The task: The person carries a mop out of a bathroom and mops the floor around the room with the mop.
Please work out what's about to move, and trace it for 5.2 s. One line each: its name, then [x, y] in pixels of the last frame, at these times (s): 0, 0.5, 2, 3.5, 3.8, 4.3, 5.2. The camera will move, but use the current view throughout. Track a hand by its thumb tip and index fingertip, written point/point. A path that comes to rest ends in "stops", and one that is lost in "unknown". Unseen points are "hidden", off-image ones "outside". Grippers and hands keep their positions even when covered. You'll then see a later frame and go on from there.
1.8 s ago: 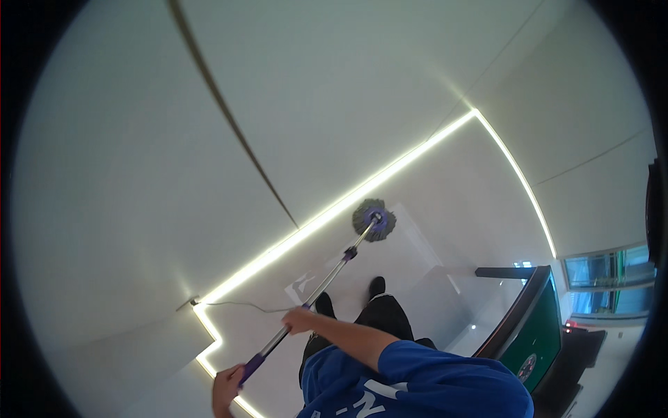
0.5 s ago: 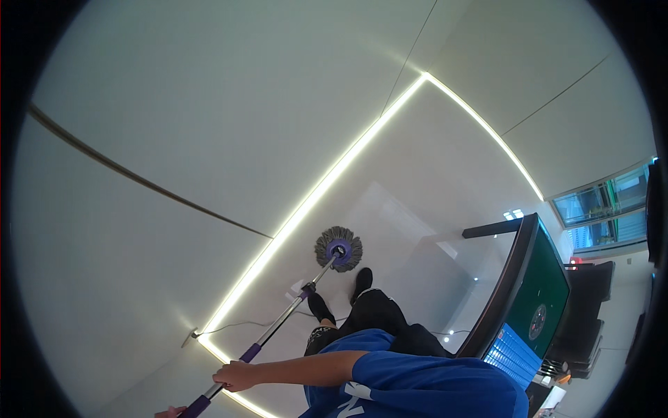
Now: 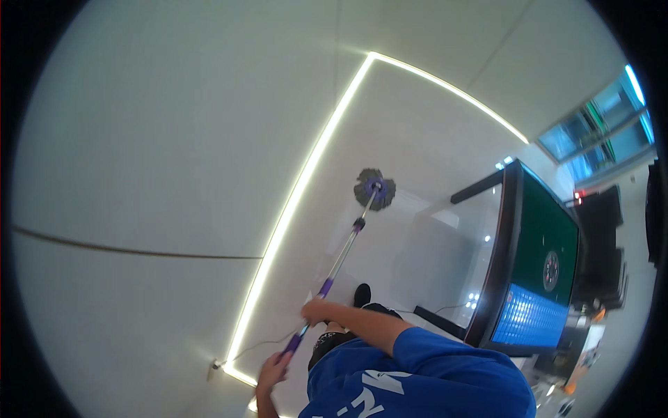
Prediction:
purple spin mop: [341, 257] [409, 199] [442, 218] [398, 314] [420, 311] [381, 350] [410, 360]
left hand: [291, 353]/[290, 357] [378, 283]/[374, 289] [410, 293]/[406, 293] [320, 380]/[317, 379] [350, 390]/[347, 388] outside outside
right hand: [314, 326]/[312, 317] [384, 278]/[376, 261] [406, 267]/[404, 263] [340, 354]/[341, 348] [362, 358]/[363, 353] outside [383, 392]/[381, 388]

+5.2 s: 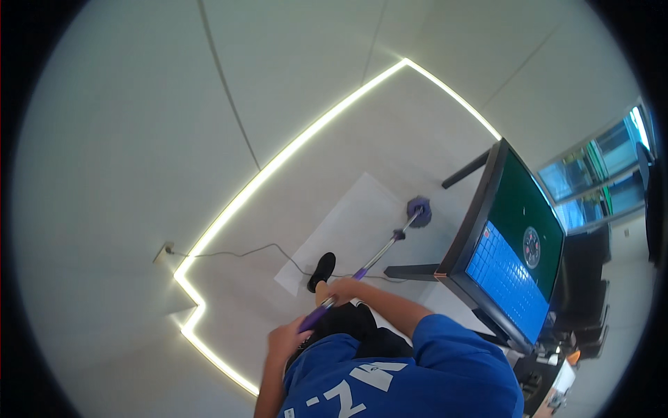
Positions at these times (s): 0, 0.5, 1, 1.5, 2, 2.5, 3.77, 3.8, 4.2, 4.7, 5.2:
purple spin mop: [381, 254] [302, 342] [351, 247] [340, 222] [295, 301] [334, 187] [279, 229] [282, 215] [299, 175] [256, 290] [242, 297]
left hand: [312, 334]/[305, 319] outside [325, 343]/[326, 339] [272, 326]/[276, 322] outside [322, 282]/[318, 279] [268, 363]/[274, 356] [276, 339]/[277, 330] [304, 261]/[304, 261] outside outside
right hand: [337, 304]/[337, 300] outside/[274, 413] [341, 306]/[341, 302] [319, 299]/[316, 290] [290, 407]/[287, 404] [333, 247]/[331, 243] [302, 310]/[299, 302] [303, 291]/[300, 284] [318, 225]/[313, 223] [270, 374]/[270, 365] [270, 370]/[265, 360]

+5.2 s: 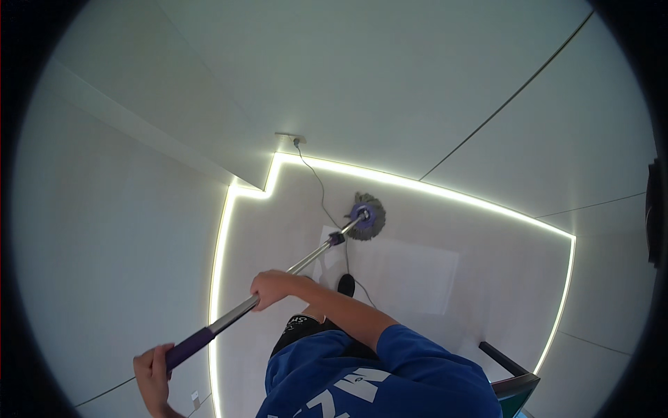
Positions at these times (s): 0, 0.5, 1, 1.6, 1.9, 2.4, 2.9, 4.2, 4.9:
purple spin mop: [313, 256] [386, 226] [362, 216] [246, 159] [226, 137] [246, 133] [311, 139] [353, 213] [357, 214]
left hand: [158, 343]/[170, 349] [267, 265]/[264, 263] [244, 226]/[248, 226] [137, 203]/[143, 195] [123, 176]/[133, 161] [155, 179]/[166, 165] [160, 128]/[179, 142] [181, 173]/[186, 170] [212, 161]/[223, 136]
right hand: [258, 307]/[265, 297] [339, 263]/[349, 254] [350, 249]/[352, 243] [269, 198]/[272, 198] [245, 188]/[251, 186] [248, 187]/[253, 184] [300, 198]/[302, 195] [351, 223]/[356, 220] [352, 213]/[353, 212]

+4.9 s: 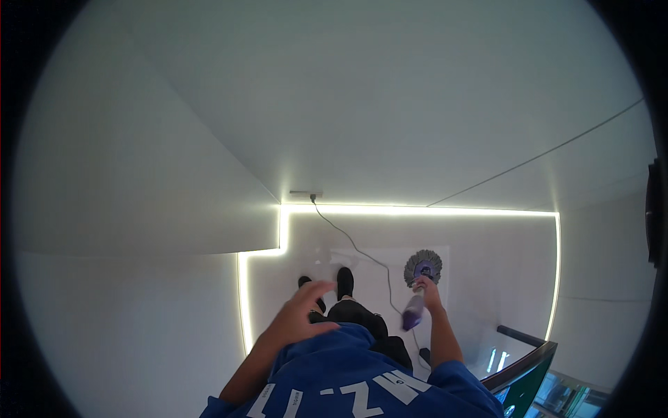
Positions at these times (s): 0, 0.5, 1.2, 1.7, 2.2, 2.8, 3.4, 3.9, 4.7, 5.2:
purple spin mop: [421, 284] [473, 249] [363, 252] [342, 249] [342, 270] [272, 319] [398, 358] [414, 358] [290, 383] [371, 377]
left hand: [336, 321]/[333, 284] [493, 361]/[478, 353] outside [319, 417]/outside [273, 343]/[267, 341] outside outside outside outside outside
right hand: [416, 285]/[416, 283] [419, 282]/[428, 282] [305, 312]/[314, 305] [308, 299]/[310, 295] [335, 291]/[340, 290] [240, 336]/[242, 333] [338, 369]/[341, 364] [368, 357]/[374, 355] [268, 380]/[274, 376] [331, 386]/[329, 381]

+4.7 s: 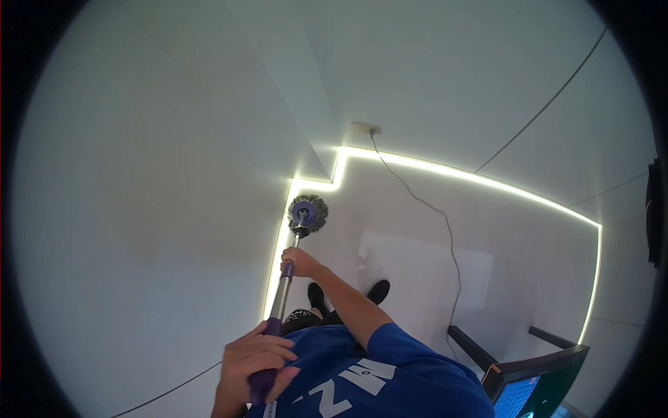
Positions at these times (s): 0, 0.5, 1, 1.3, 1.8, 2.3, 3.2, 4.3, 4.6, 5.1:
purple spin mop: [296, 241] [386, 267] [381, 280] [301, 242] [278, 233] [430, 289] [350, 321] [363, 373] [446, 369] [448, 362]
left hand: [300, 367]/[281, 370] [250, 370]/[242, 364] [284, 362]/[273, 358] [251, 387]/[234, 384] [220, 355]/[216, 356] [315, 330]/[308, 331] [216, 345]/[218, 341] outside outside outside
right hand: [281, 268]/[288, 265] [343, 297]/[343, 291] [371, 295]/[376, 297] [309, 270]/[314, 269] [274, 265]/[278, 263] [384, 294]/[384, 294] [327, 323]/[331, 319] [307, 363]/[311, 359] [395, 352]/[401, 349] [400, 349]/[402, 347]

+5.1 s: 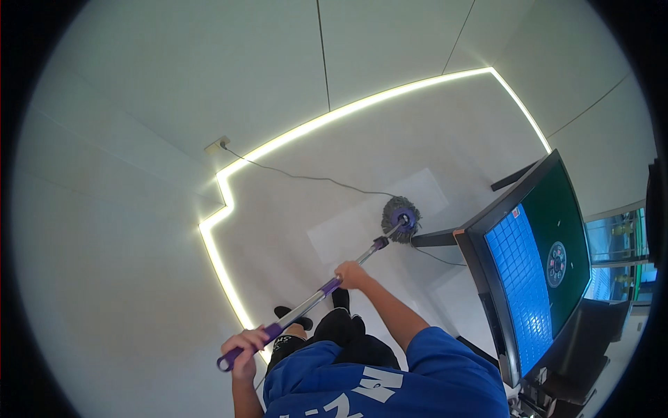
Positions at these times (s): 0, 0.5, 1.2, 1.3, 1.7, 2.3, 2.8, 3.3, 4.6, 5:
purple spin mop: [366, 255] [302, 300] [404, 241] [419, 241] [406, 246] [294, 229] [295, 250] [332, 337] outside outside
left hand: [249, 352]/[251, 352] outside [233, 388]/[227, 382] [286, 352]/[282, 351] [338, 359]/[332, 362] [285, 378]/[279, 384] outside unknown
right hand: [339, 281]/[340, 278] [280, 334]/[284, 329] [359, 272]/[365, 268] [380, 263]/[384, 261] [378, 265]/[379, 267] [288, 261]/[293, 261] [279, 297]/[276, 295] [292, 374]/[294, 367] outside outside

